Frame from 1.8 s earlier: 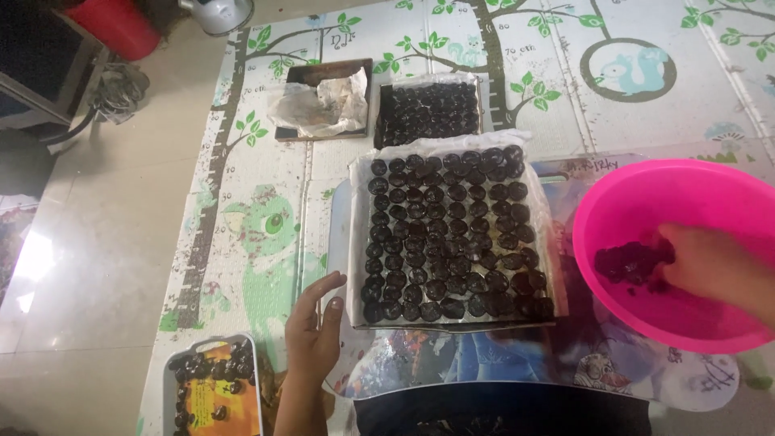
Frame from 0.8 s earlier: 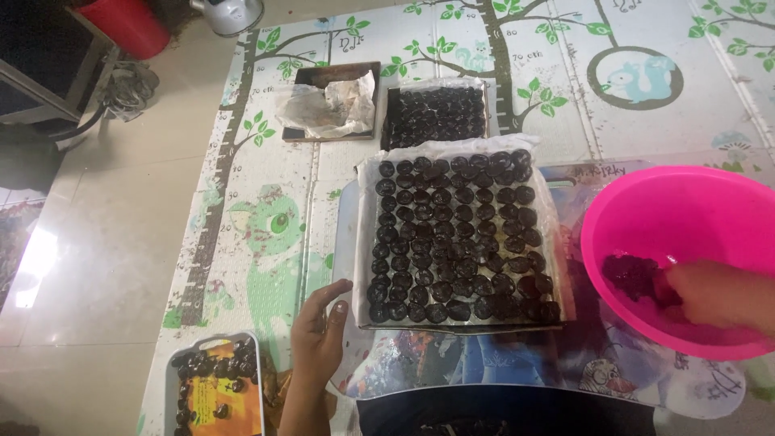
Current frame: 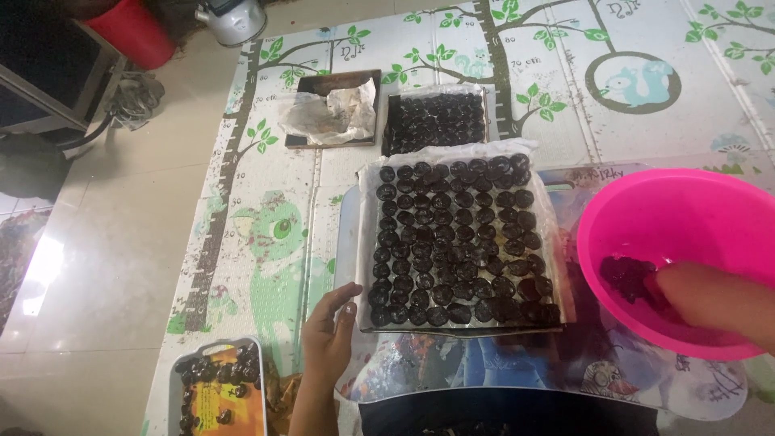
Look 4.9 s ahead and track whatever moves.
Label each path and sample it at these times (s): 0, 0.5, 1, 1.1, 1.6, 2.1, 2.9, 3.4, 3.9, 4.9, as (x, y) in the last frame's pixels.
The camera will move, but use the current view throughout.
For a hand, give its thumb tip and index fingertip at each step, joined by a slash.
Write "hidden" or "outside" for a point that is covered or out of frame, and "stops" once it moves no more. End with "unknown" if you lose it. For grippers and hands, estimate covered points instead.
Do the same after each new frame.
small piece of dark chocolate dough: (655, 288) hidden hidden hidden (671, 292) (663, 293) (675, 284) (666, 295) (594, 258) (456, 188)
left hand: (351, 308)/(355, 289) (352, 306)/(357, 288) (351, 307)/(356, 289) (350, 307)/(356, 290) (348, 307)/(353, 290) (349, 307)/(356, 290) (346, 309)/(349, 291) (349, 308)/(351, 290) (352, 305)/(354, 287) (438, 164)/(441, 167)
right hand: (736, 299)/(724, 307) (647, 254)/(632, 270) (656, 260)/(639, 273) (650, 262)/(640, 278) (688, 300)/(669, 296) (685, 272)/(682, 300) (674, 261)/(664, 275) (687, 287)/(679, 311) unknown

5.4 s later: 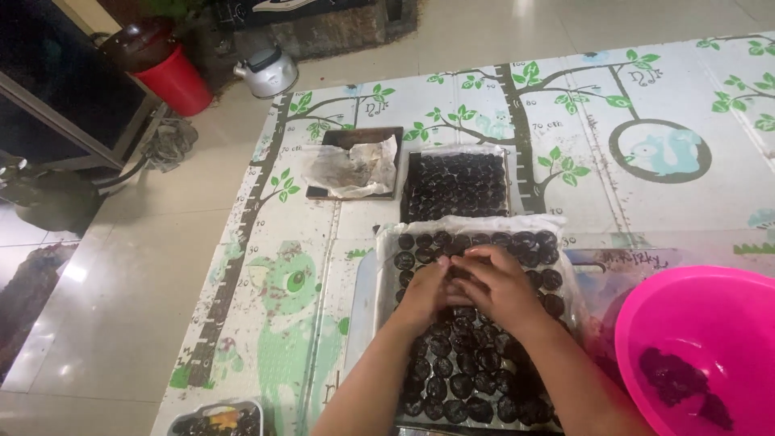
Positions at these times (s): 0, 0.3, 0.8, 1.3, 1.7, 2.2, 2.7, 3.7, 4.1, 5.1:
small piece of dark chocolate dough: (459, 277) (464, 283) (459, 282) (472, 282) (469, 283) (473, 282) (478, 278) (478, 273) (478, 276) (475, 279)
left hand: (448, 255)/(467, 268) (452, 268)/(456, 271) (450, 271)/(459, 264) (463, 276)/(465, 276) (453, 268)/(463, 265) (454, 263)/(464, 259) (458, 270)/(469, 261) (459, 272)/(468, 261) (461, 277)/(474, 266) (457, 269)/(461, 265)
right hand: (457, 284)/(460, 263) (453, 289)/(446, 257) (454, 289)/(454, 272) (459, 285)/(456, 264) (453, 289)/(461, 267) (462, 281)/(462, 265) (467, 272)/(466, 260) (472, 270)/(478, 267) (478, 277)/(484, 275) (461, 284)/(467, 264)

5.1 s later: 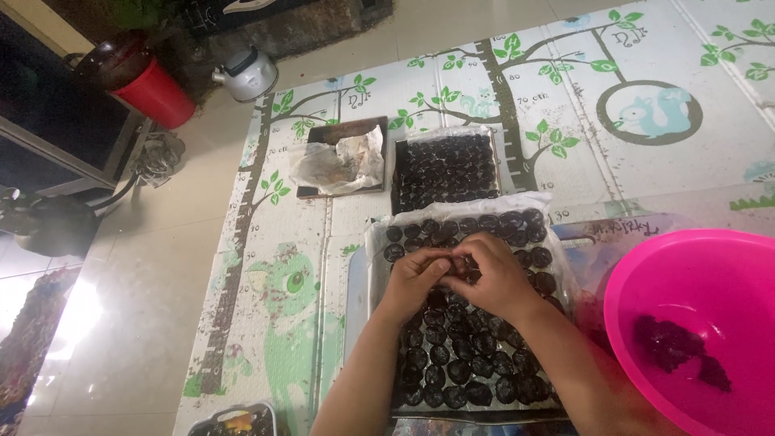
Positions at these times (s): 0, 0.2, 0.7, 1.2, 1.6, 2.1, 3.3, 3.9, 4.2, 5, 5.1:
left hand: (443, 259)/(448, 254) (438, 259)/(444, 258) (442, 254)/(458, 272) (442, 259)/(452, 272) (446, 264)/(456, 263) (442, 261)/(451, 271) (439, 261)/(454, 266) (433, 255)/(452, 265) (435, 258)/(450, 254) (444, 263)/(440, 246) (445, 262)/(442, 246)

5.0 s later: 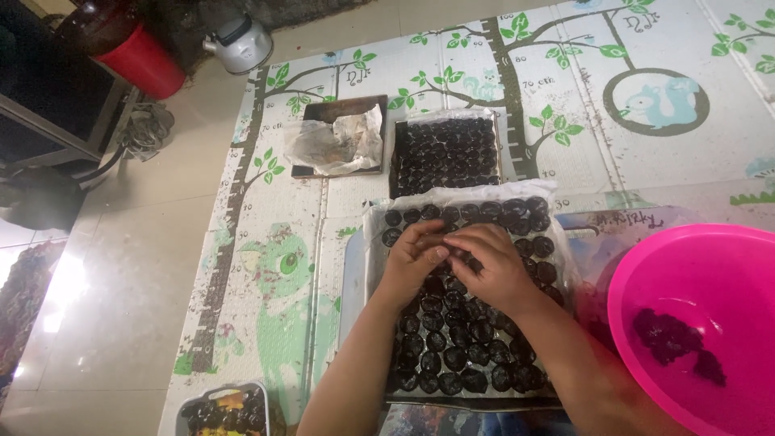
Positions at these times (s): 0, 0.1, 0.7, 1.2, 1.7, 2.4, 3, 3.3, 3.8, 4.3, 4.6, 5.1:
left hand: (447, 248)/(443, 231) (448, 248)/(445, 231) (435, 239)/(452, 262) (444, 246)/(453, 249) (450, 250)/(457, 264) (453, 254)/(459, 257) (442, 244)/(454, 263) (452, 251)/(453, 248) (442, 244)/(450, 266) (443, 244)/(451, 269) (450, 251)/(452, 247) (447, 250)/(454, 259)
right hand: (450, 254)/(446, 232) (449, 257)/(445, 234) (443, 267)/(443, 249) (447, 264)/(453, 245) (443, 273)/(452, 243) (448, 272)/(451, 251) (449, 264)/(446, 238) (450, 259)/(451, 239) (444, 269)/(446, 237) (447, 264)/(444, 241) (447, 261)/(455, 240) (445, 269)/(445, 234)

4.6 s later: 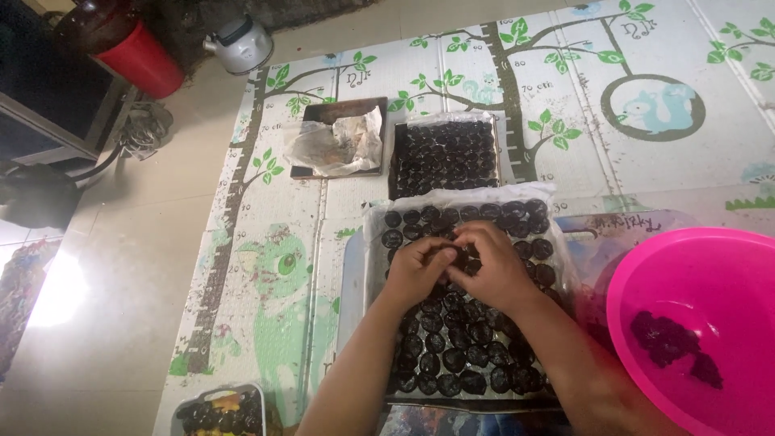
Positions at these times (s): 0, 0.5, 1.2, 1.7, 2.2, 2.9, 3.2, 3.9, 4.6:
small piece of dark chocolate dough: (465, 259) (462, 260) (456, 254) (454, 257) (464, 257) (462, 260) (461, 260) (450, 254) (460, 257)
left hand: (450, 252)/(451, 248) (447, 251)/(453, 260) (438, 241)/(452, 241) (440, 244)/(448, 240) (453, 256)/(454, 240) (445, 249)/(450, 254) (445, 250)/(448, 247) (434, 243)/(447, 258) (446, 248)/(452, 253)

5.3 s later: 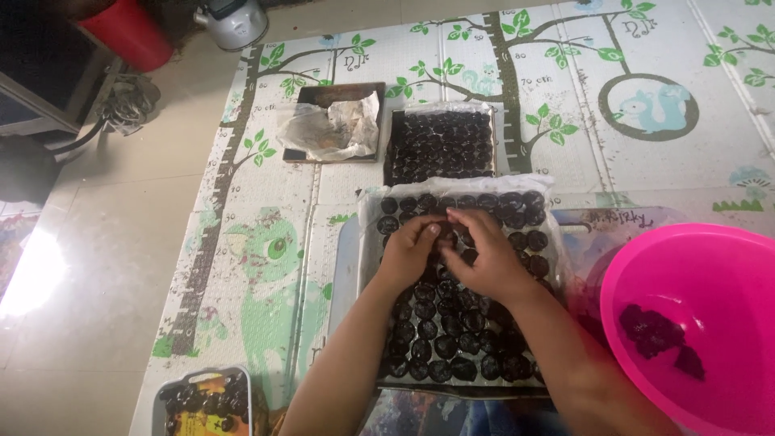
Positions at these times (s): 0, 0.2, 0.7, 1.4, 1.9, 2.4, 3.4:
small piece of dark chocolate dough: (451, 236) (453, 220) (483, 162) (462, 207) (456, 207) stops
left hand: (439, 227)/(445, 221) (436, 216)/(439, 206) (427, 164)/(436, 160) (446, 198)/(448, 198) (445, 200)/(445, 196) (443, 198)/(442, 185) (439, 203)/(444, 198)
right hand: (447, 247)/(446, 213) (455, 234)/(452, 198) (469, 177)/(479, 147) (452, 215)/(449, 186) (458, 202)/(448, 190) (459, 200)/(452, 192) (451, 214)/(447, 191)

